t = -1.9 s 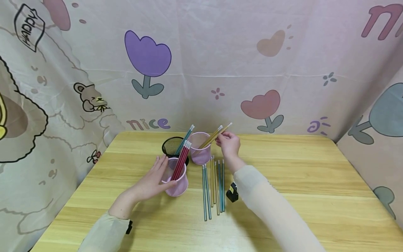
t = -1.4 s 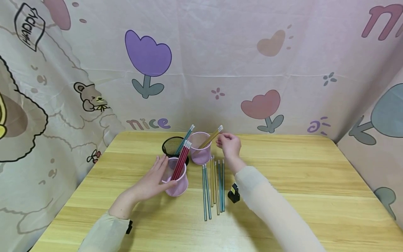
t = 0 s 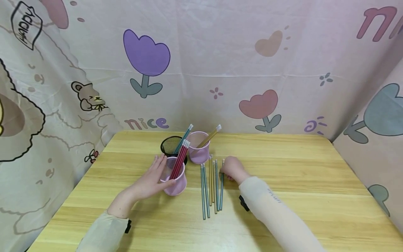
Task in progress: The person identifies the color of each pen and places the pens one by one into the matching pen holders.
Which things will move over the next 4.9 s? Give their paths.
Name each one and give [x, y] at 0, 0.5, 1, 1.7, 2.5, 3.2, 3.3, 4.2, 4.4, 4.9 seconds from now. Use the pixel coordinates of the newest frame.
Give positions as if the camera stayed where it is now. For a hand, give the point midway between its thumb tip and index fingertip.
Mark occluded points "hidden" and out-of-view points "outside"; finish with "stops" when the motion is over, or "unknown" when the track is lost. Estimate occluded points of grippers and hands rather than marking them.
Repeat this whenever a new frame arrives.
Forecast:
teal pencil: [222, 185] [225, 183] [225, 183] [227, 171] [229, 133] [206, 127] [204, 128] [193, 135] [190, 137] [183, 139]
right hand: [219, 175] [220, 173] [221, 171] [226, 160] [229, 130] [206, 123] [205, 124] [190, 133] stops

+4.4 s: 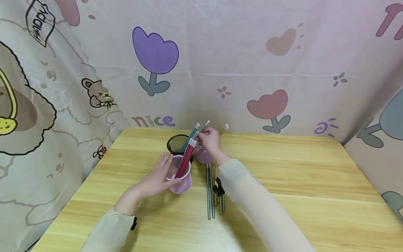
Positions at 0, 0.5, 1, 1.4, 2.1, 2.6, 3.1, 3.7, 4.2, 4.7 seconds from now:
teal pencil: [223, 200] [223, 200] [223, 200] [223, 200] [223, 200] [223, 200] [223, 200] [227, 183] [231, 179] [231, 173]
right hand: [195, 133] [197, 133] [207, 136] [219, 148] [237, 165] [230, 171] [220, 174] [221, 174] [224, 169] [229, 161]

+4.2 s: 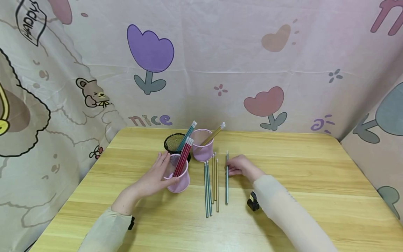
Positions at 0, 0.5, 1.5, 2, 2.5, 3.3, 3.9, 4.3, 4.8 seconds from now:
teal pencil: [227, 178] [228, 172] [231, 128] [217, 119] [206, 122] [196, 132] [187, 136] hidden hidden
right hand: [222, 167] [226, 159] [237, 118] [223, 110] [207, 117] [194, 128] [190, 132] [199, 132] [219, 144]

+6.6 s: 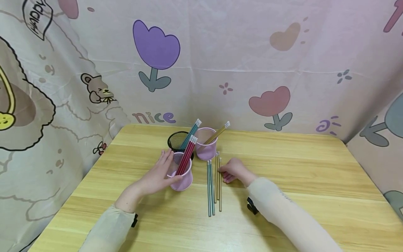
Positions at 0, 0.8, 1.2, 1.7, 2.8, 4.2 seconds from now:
gold pencil: [220, 185] [227, 183] [229, 182] [230, 178] [241, 150] [234, 127]
right hand: [216, 174] [223, 174] [223, 173] [224, 168] [243, 141] [237, 121]

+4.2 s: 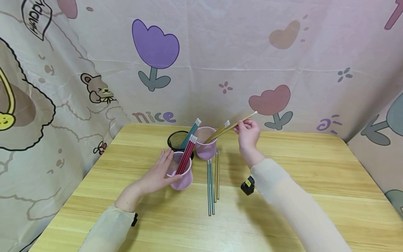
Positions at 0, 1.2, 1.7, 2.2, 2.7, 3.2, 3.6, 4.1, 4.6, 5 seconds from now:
gold pencil: [234, 126] [222, 133] [217, 135] hidden hidden hidden hidden hidden hidden hidden
gold pencil: [218, 175] [218, 175] [218, 175] [218, 175] [218, 175] [218, 175] [222, 175] [228, 174] [231, 171] [233, 169]
right hand: [237, 121] [221, 131] [222, 132] [223, 147] [220, 165] [216, 169] [219, 168] [223, 166] [227, 163] [228, 160]

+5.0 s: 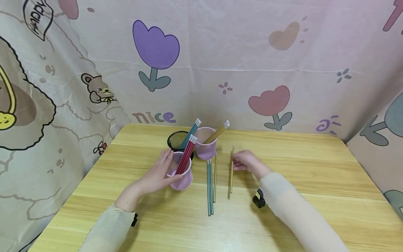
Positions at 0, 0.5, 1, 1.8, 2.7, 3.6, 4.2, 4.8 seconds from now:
gold pencil: [232, 169] [234, 164] [243, 146] [245, 124] [232, 126] [221, 130] [219, 133] [219, 133]
right hand: [228, 160] [232, 155] [245, 142] [248, 121] [233, 122] [219, 130] [219, 136] [220, 161]

